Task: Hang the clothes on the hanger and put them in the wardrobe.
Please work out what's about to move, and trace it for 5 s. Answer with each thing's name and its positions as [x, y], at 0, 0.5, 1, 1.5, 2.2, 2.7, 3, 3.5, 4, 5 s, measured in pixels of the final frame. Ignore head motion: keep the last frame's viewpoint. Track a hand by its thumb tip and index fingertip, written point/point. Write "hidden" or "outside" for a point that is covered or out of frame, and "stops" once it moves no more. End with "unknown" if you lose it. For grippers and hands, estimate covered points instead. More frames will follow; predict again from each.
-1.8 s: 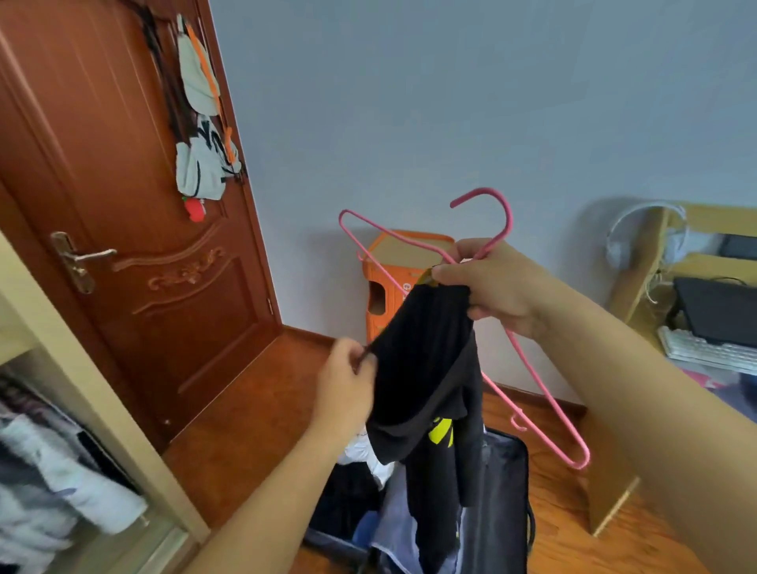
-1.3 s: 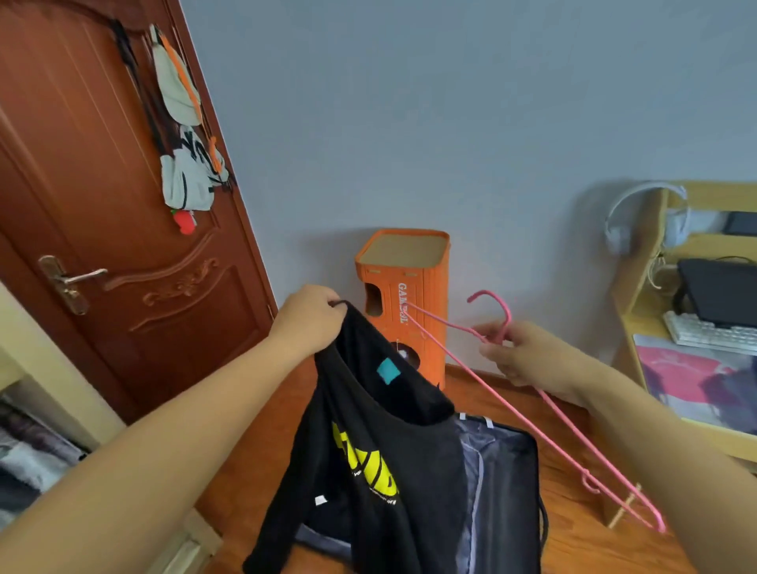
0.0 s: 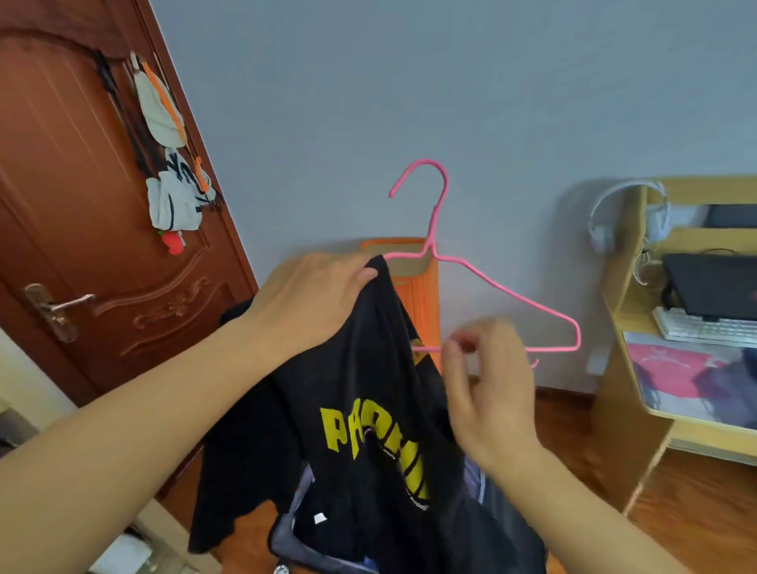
black T-shirt with yellow PROHIBIT print: [361, 432] [324, 454] [380, 455] [380, 434] [327, 454] [64, 453] outside outside outside outside
bright pink hanger: [432, 278] [339, 329] [325, 304] [385, 265] [247, 323] outside outside outside outside hidden
left hand: [371, 266]/[373, 260] [275, 324]/[276, 309] [267, 316]/[270, 305] [193, 335]/[205, 349] [227, 331]/[214, 335] outside outside outside outside unknown
right hand: [447, 347]/[447, 340] [539, 392]/[511, 386] [441, 336]/[465, 346] [445, 285]/[471, 301] [392, 303]/[372, 296] [30, 349]/outside outside outside outside unknown

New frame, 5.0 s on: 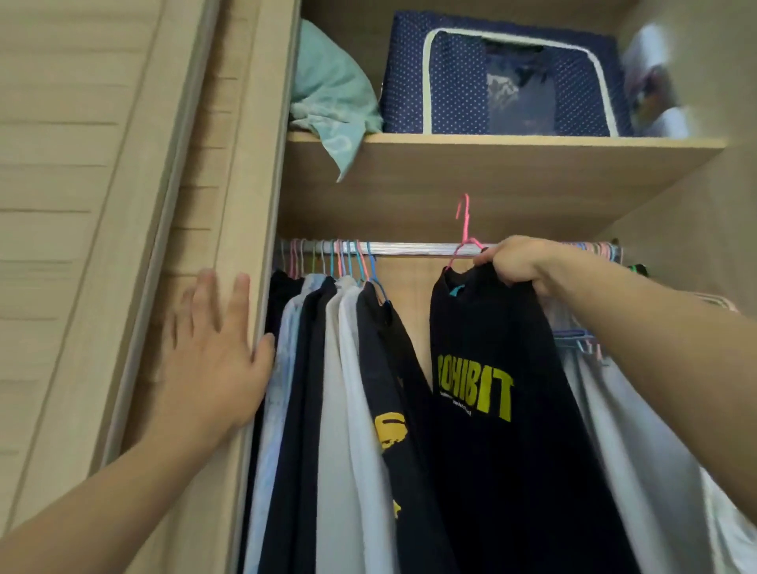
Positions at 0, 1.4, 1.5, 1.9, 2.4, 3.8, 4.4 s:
black T-shirt with yellow PROHIBIT print: [509, 426] [422, 422] [422, 422] [422, 422] [422, 422] hidden hidden
bright pink hanger: [466, 245] [369, 284] [369, 284] [369, 284] [369, 284] hidden hidden
light blue hanger: hidden hidden hidden [501, 307] [473, 292] hidden hidden
left hand: [264, 333]/[233, 275] [257, 361]/[230, 293] stops
right hand: [508, 274]/[477, 266] [586, 307]/[586, 296] [604, 312]/[604, 299] [558, 304]/[559, 300] [528, 320]/[519, 335] unknown

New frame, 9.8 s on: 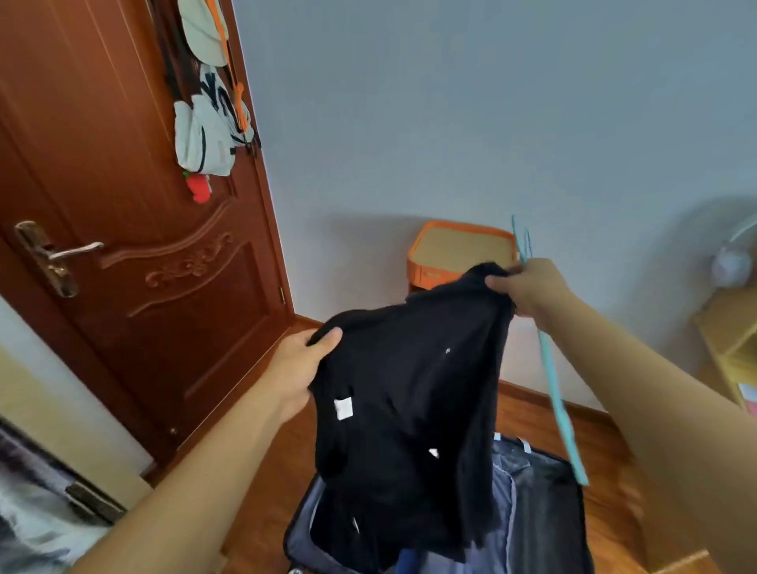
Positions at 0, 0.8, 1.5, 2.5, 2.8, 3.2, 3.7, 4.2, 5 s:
light blue hanger: [546, 349] [530, 365] [570, 376] [551, 338] [558, 251] [485, 213] [443, 241] [552, 234] [393, 222]
black T-shirt with small chest logo: [408, 408] [392, 420] [420, 428] [444, 390] [417, 371] [364, 345] [417, 392] [456, 387] [401, 412]
left hand: [342, 332]/[349, 335] [292, 375]/[306, 367] [365, 321]/[378, 288] [479, 258]/[481, 236] [477, 198]/[468, 211] [394, 152]/[407, 146] [348, 211]/[350, 202] [324, 249]/[312, 269] [330, 211]/[303, 236]
right hand: [482, 278]/[492, 276] [482, 292]/[485, 293] [543, 334]/[538, 321] [535, 252]/[531, 267] [591, 304]/[583, 309] [484, 385]/[488, 378] [536, 291]/[531, 286] [602, 237]/[611, 263] [502, 276]/[475, 286]

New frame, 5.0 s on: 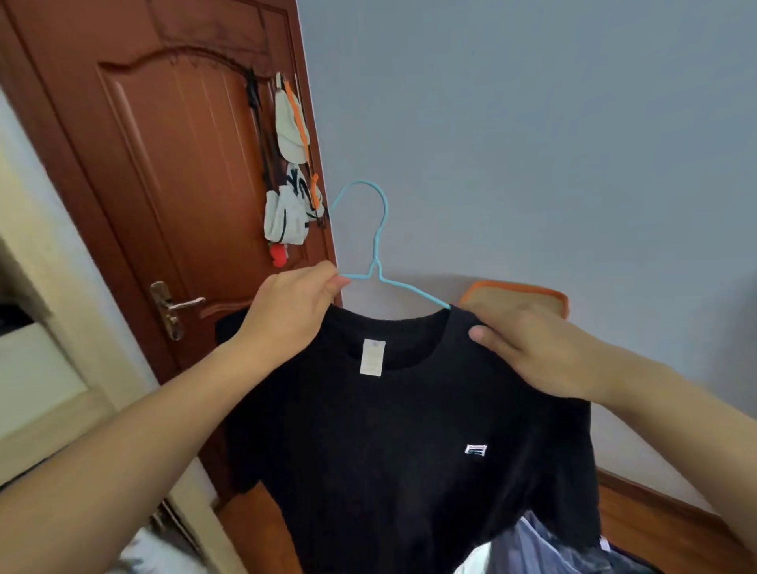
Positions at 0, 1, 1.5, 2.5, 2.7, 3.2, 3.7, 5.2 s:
light blue hanger: [378, 284] outside hidden hidden hidden hidden hidden hidden
black T-shirt with small chest logo: [408, 444] outside outside outside outside outside outside hidden
left hand: [346, 276]/[331, 293] outside unknown
right hand: [473, 325]/[456, 333] outside outside unknown

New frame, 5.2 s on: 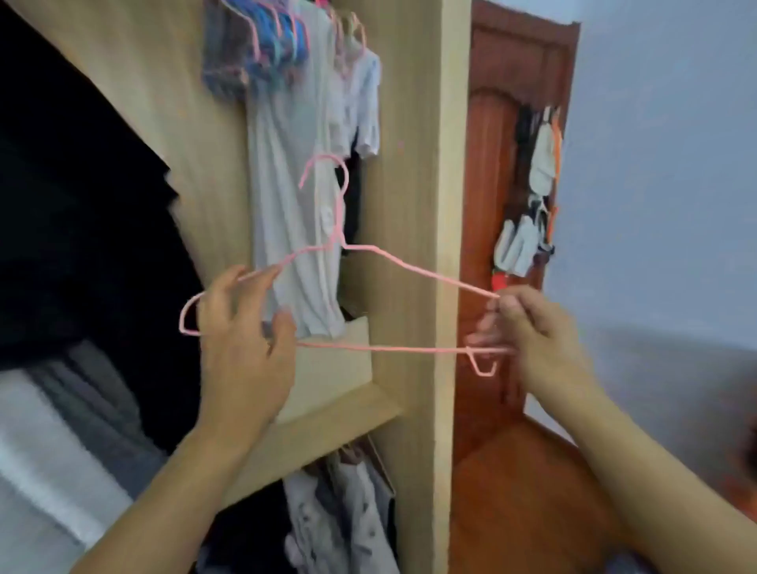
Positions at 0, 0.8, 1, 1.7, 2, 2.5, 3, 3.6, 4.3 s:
pale pink hanger: [343, 290] outside outside outside outside outside outside hidden outside
left hand: [280, 310]/[277, 272] outside outside outside outside outside outside outside outside
right hand: [505, 298]/[492, 313] outside outside outside outside outside outside outside outside

